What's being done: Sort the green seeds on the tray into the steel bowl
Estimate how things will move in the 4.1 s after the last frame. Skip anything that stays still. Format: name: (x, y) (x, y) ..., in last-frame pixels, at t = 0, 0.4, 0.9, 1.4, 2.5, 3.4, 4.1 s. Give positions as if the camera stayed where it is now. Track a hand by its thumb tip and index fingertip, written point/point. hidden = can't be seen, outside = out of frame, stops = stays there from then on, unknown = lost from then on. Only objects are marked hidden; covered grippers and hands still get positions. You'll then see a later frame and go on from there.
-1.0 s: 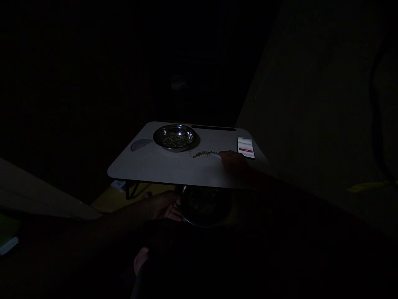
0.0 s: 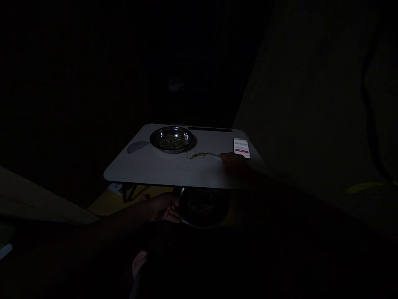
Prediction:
small flat scraper blade: (216, 155) (215, 155) (213, 155) (205, 162) (208, 154) stops
right hand: (225, 161)/(223, 159) (223, 159)/(223, 157) (220, 159)/(216, 155) (213, 164)/(208, 161) (213, 159)/(209, 155) stops

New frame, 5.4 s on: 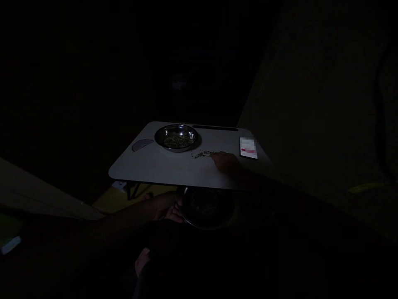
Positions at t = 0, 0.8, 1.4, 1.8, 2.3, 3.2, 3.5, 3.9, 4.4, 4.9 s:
small flat scraper blade: (212, 154) (203, 160) (202, 166) (199, 166) (192, 168) (188, 190) (189, 181) (201, 164) (204, 158) (209, 154)
right hand: (216, 160)/(210, 156) (214, 164)/(207, 160) (210, 172)/(204, 168) (208, 172)/(202, 168) (200, 174)/(194, 171) (198, 196)/(192, 192) (200, 189)/(193, 185) (209, 169)/(203, 165) (210, 163)/(205, 159) (214, 160)/(210, 156)

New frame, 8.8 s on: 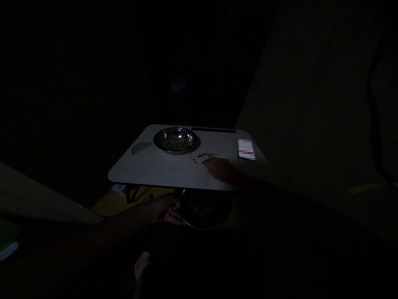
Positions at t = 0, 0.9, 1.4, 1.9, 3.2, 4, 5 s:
small flat scraper blade: (200, 163) (198, 165) (197, 168) (194, 175) (202, 163) (201, 161) (197, 165)
right hand: (209, 167)/(202, 164) (208, 170)/(201, 167) (207, 173)/(200, 170) (203, 182)/(194, 177) (210, 168)/(204, 164) (208, 166)/(202, 163) (206, 170)/(199, 166)

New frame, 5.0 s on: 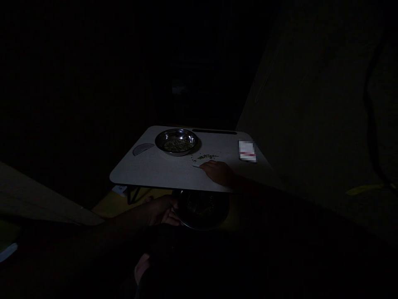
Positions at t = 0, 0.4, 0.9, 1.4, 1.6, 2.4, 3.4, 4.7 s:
small flat scraper blade: (197, 167) (195, 169) (196, 171) (203, 169) (200, 169) (192, 177) (194, 175) (202, 162)
right hand: (206, 172)/(199, 168) (205, 174)/(197, 171) (204, 177)/(198, 172) (210, 171)/(205, 168) (208, 173)/(202, 167) (200, 182)/(194, 179) (202, 179)/(196, 175) (208, 165)/(202, 160)

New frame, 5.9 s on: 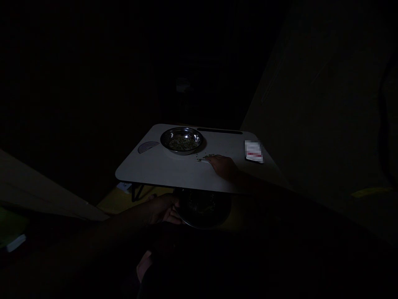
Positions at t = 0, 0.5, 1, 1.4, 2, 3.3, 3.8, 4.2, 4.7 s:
small flat scraper blade: (205, 160) (205, 162) (205, 162) (206, 164) (206, 164) (205, 165) (200, 171) (196, 179) (193, 193)
right hand: (212, 163)/(206, 159) (214, 165)/(207, 160) (215, 166)/(209, 162) (216, 168)/(209, 164) (216, 168)/(209, 164) (216, 169)/(208, 166) (210, 176)/(203, 172) (207, 184)/(199, 181) (204, 199)/(197, 195)

